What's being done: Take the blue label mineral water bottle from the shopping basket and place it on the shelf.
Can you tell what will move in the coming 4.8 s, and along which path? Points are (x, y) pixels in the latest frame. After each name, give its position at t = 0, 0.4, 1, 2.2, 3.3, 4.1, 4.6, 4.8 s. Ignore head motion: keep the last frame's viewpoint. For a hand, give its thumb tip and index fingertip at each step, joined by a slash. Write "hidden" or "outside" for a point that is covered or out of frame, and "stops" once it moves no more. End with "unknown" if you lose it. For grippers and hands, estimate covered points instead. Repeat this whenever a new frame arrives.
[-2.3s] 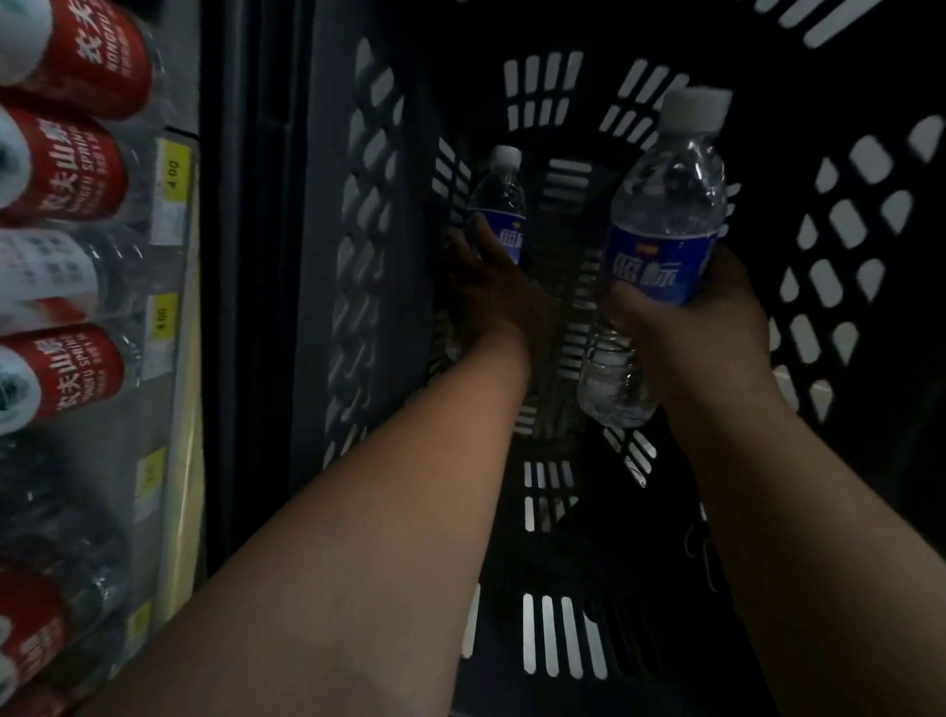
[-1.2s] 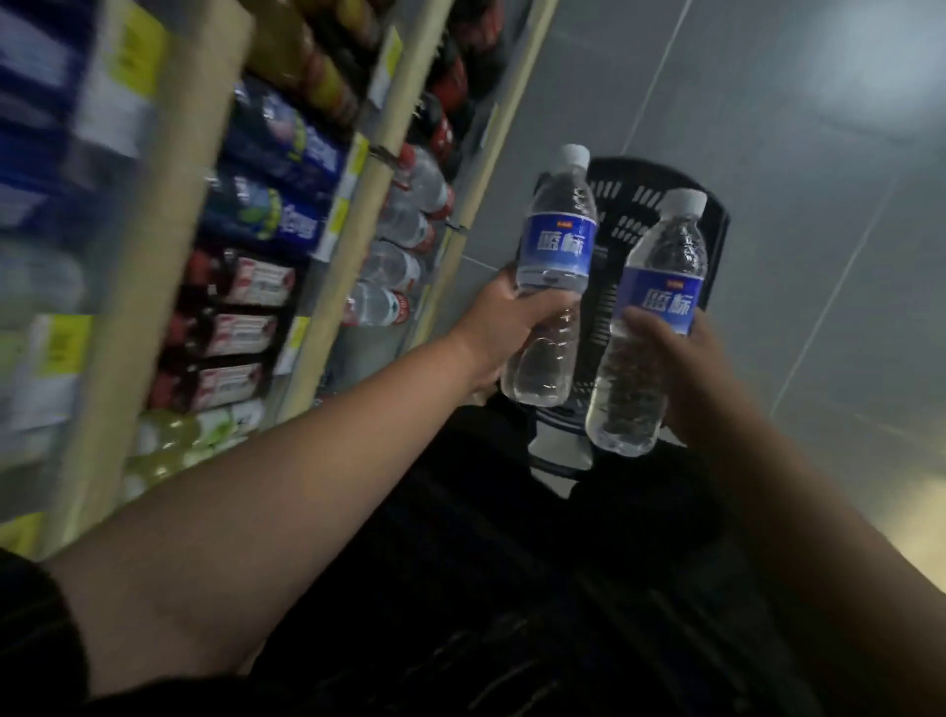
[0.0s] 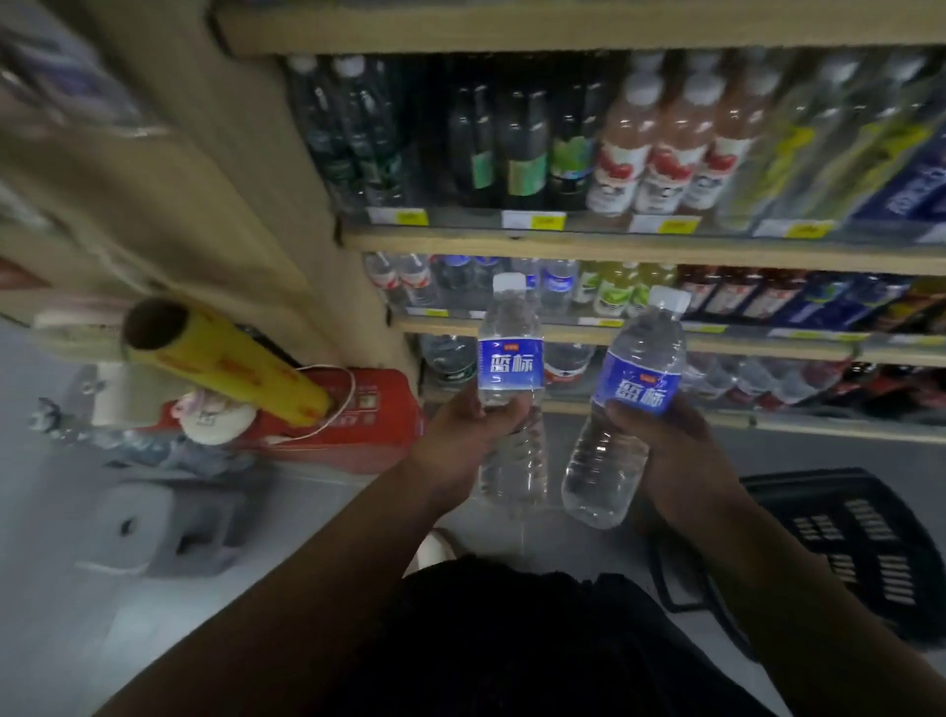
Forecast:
blue label water bottle: (511, 392) (366, 362) (412, 365) (434, 325) (433, 280) (459, 269) stops
blue label water bottle: (628, 409) (443, 362) (469, 363) (457, 280) (491, 273) stops
left hand: (518, 399)/(520, 387) (398, 376)/(398, 367) (433, 374)/(432, 374) (447, 334)/(448, 333) (459, 302)/(430, 288) (465, 295)/(449, 282) (466, 295)/(451, 276) (464, 320)/(452, 292)
right hand: (589, 410)/(592, 385) (426, 367)/(448, 357) (462, 377)/(467, 371) (457, 295)/(478, 264) (480, 289)/(509, 267) (483, 293)/(498, 280) (481, 291)/(501, 272) (481, 324)/(499, 292)

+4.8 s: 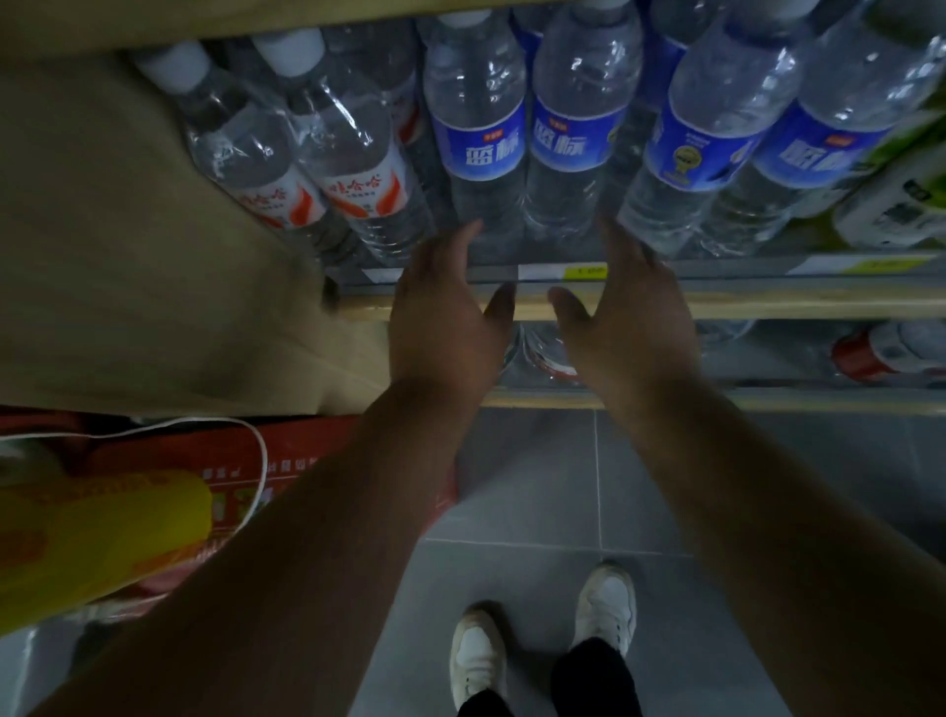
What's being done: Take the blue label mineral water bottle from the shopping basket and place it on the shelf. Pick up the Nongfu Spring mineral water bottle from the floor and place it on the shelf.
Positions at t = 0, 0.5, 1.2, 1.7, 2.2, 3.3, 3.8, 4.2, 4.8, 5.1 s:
left hand: (514, 292)/(474, 215) outside/(646, 539) unknown
right hand: (560, 298)/(603, 204) outside unknown

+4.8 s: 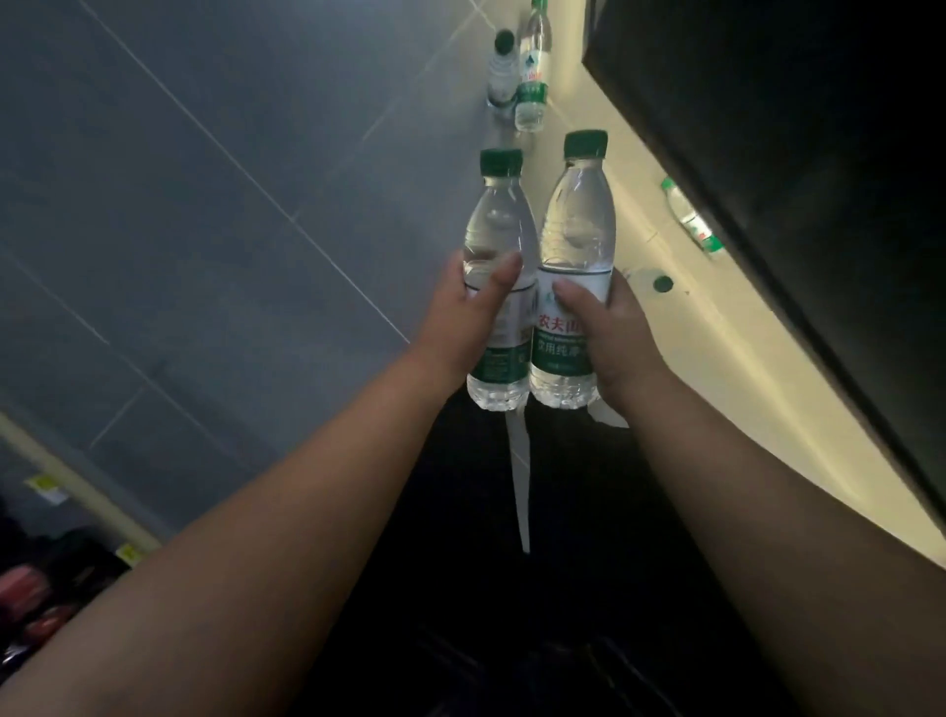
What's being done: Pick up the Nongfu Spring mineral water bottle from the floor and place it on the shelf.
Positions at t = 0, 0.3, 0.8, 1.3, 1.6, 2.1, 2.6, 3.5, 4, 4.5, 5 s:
green label Nongfu Spring bottle: (500, 281) (455, 484) hidden outside outside hidden hidden hidden hidden hidden hidden
green label Nongfu Spring bottle: (573, 273) (635, 454) hidden hidden hidden hidden hidden hidden hidden hidden hidden
left hand: (516, 259)/(502, 258) (400, 427)/(474, 388) unknown
right hand: (551, 281)/(561, 260) (591, 444)/(600, 390) unknown

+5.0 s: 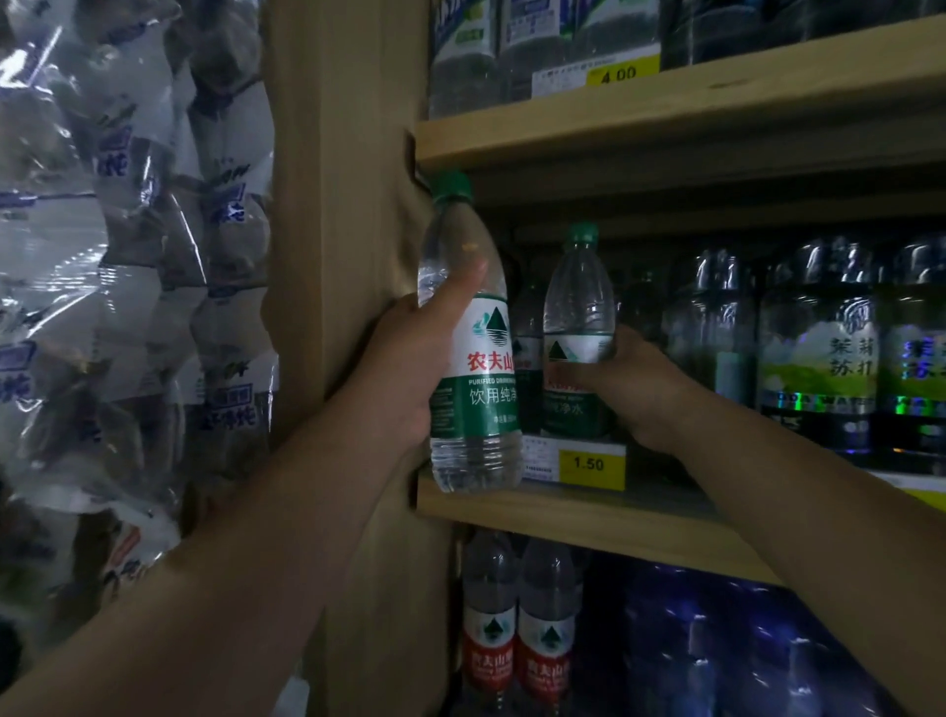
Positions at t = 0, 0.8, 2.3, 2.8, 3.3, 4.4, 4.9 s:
green label Nongfu Spring bottle: (467, 337) (501, 289) (512, 341) (515, 343) (518, 343) (557, 398) hidden
green label Nongfu Spring bottle: (578, 337) (585, 337) (567, 341) (566, 342) (566, 342) (608, 401) hidden
left hand: (492, 264)/(501, 299) (535, 259)/(502, 253) (522, 366)/(496, 336) (518, 364)/(511, 346) (523, 365)/(507, 318) outside/(595, 558) unknown
right hand: (541, 374)/(558, 341) (547, 387)/(591, 322) (567, 376)/(588, 349) (565, 374)/(586, 353) (563, 371)/(591, 334) outside/(754, 623) unknown

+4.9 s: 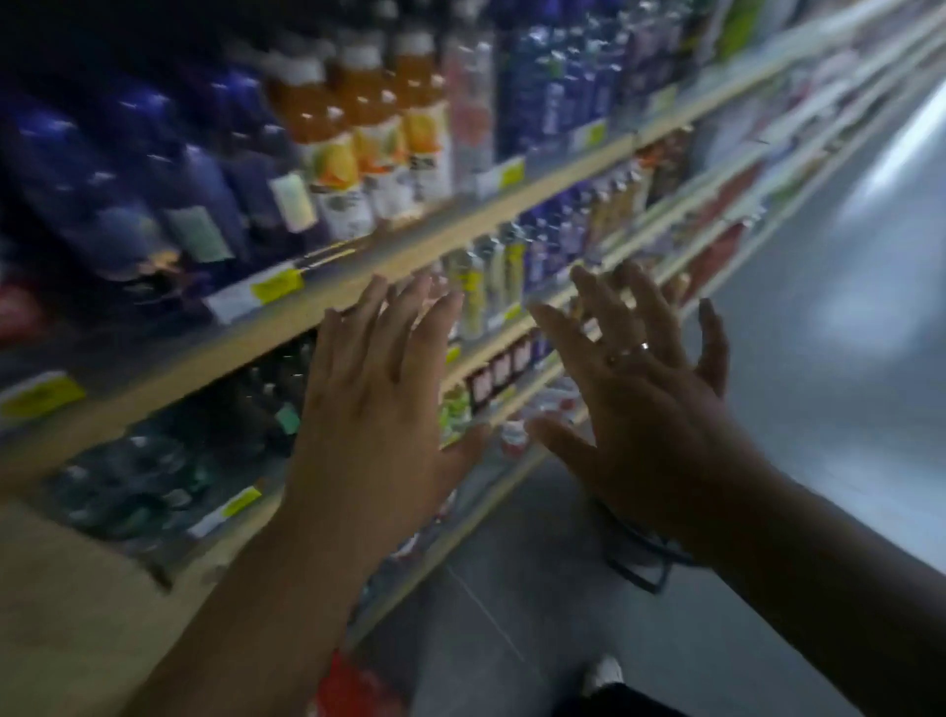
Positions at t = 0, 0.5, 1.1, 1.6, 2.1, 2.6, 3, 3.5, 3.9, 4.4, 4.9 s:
left hand: (492, 421)/(448, 296) outside outside outside outside outside outside outside outside outside outside
right hand: (528, 419)/(539, 301) outside outside outside outside outside outside outside outside outside outside

